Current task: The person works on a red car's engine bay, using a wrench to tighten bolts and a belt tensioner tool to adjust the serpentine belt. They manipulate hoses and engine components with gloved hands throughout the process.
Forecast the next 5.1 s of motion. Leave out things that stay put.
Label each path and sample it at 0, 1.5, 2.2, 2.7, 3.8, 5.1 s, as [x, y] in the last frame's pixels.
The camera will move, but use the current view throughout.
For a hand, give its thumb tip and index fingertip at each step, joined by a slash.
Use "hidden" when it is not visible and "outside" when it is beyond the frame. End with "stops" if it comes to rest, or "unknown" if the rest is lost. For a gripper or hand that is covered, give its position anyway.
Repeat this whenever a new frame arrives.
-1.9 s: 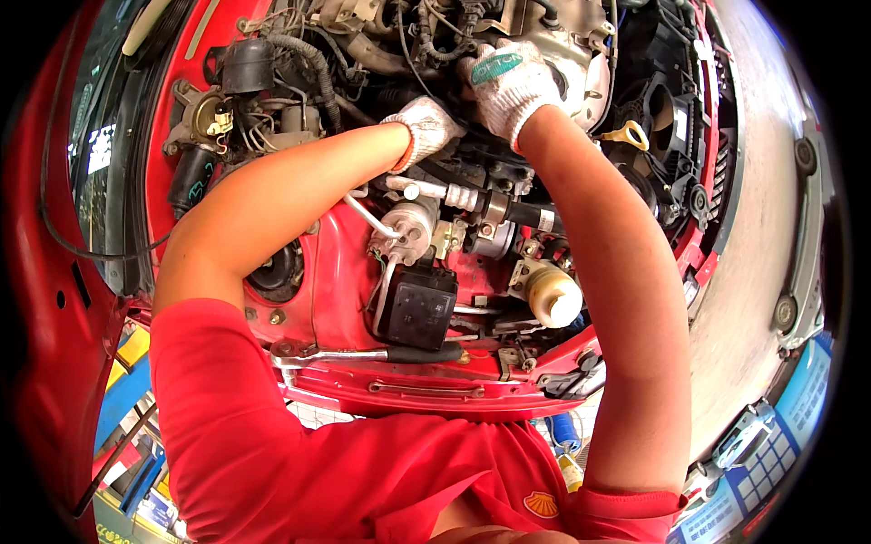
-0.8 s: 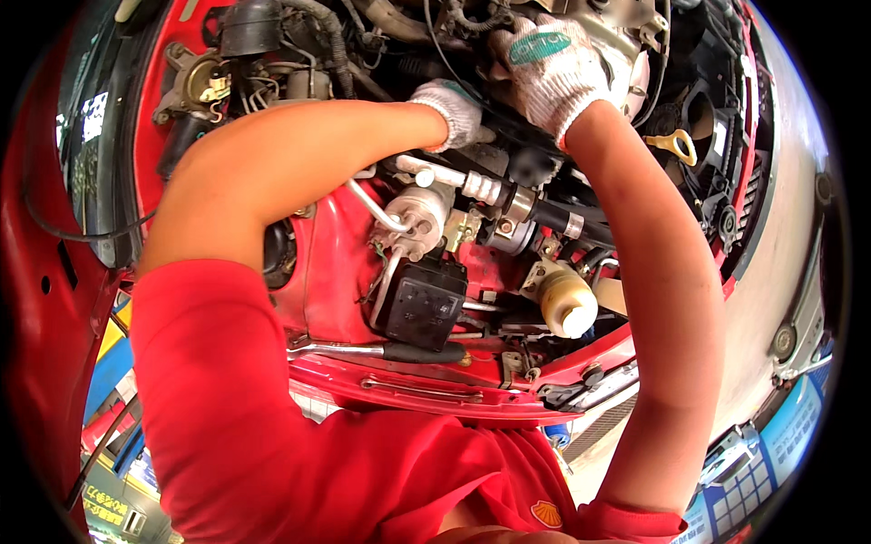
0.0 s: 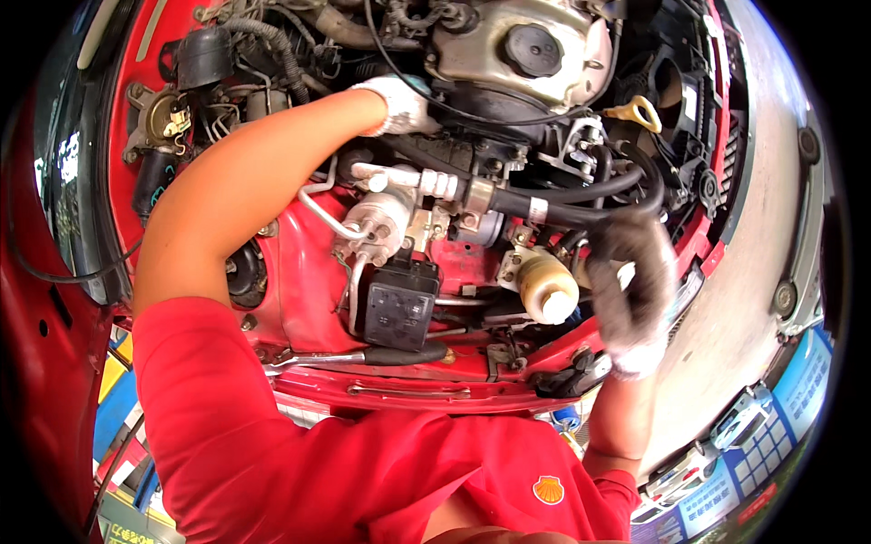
black serpentine belt: [456, 126] [465, 115] [426, 121] [398, 127] [434, 123] hidden
left hand: [436, 130]/[418, 114] [453, 104]/[431, 113] [429, 101]/[417, 114] [415, 91]/[415, 96] [433, 99]/[412, 102] [281, 420]/[265, 362]
right hand: [590, 263]/[599, 242] [520, 325]/[524, 310] [511, 317]/[513, 297] [503, 330]/[512, 304] [509, 336]/[510, 302] [566, 330]/[568, 320]

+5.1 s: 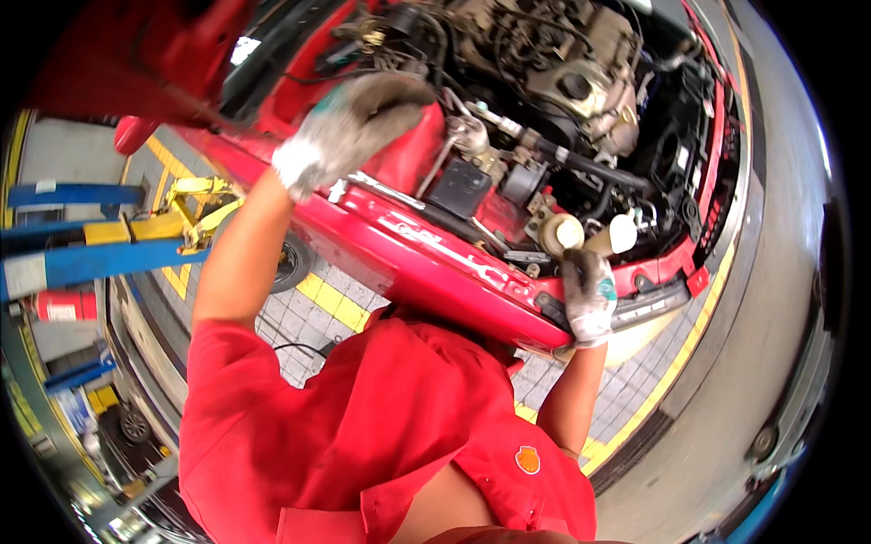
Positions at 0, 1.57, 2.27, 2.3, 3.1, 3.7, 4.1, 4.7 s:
left hand: [415, 118]/[426, 95] [394, 105]/[397, 90] [394, 107]/[394, 94] [394, 106]/[394, 93] [516, 241]/[520, 225] [531, 148]/[541, 148] [489, 116]/[495, 114] [486, 112]/[492, 105]
right hand: [572, 264]/[574, 256] [560, 258]/[564, 257] [561, 258]/[566, 257] [562, 258]/[566, 258] [528, 233]/[526, 216] [577, 190]/[579, 185] [562, 185]/[560, 184] [572, 197]/[570, 196]

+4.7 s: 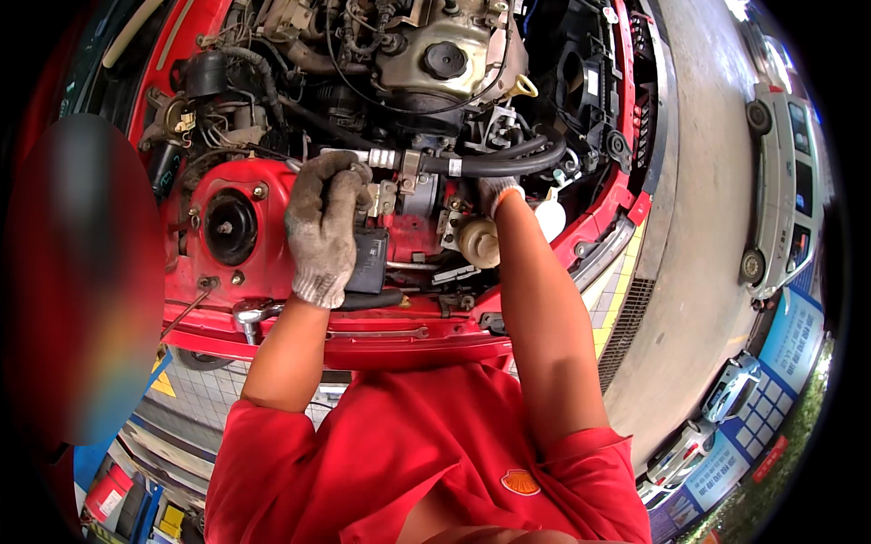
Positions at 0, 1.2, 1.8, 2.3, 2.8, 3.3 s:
left hand: [348, 179]/[351, 162] [376, 201]/[378, 187] [324, 299]/[326, 284] [328, 298]/[329, 284] [320, 289]/[318, 267] [366, 97]/[361, 97]
right hand: [478, 161]/[474, 157] [446, 163]/[445, 161] [434, 158]/[432, 157] [430, 157]/[428, 155] [447, 145]/[445, 143] [468, 182]/[462, 174]

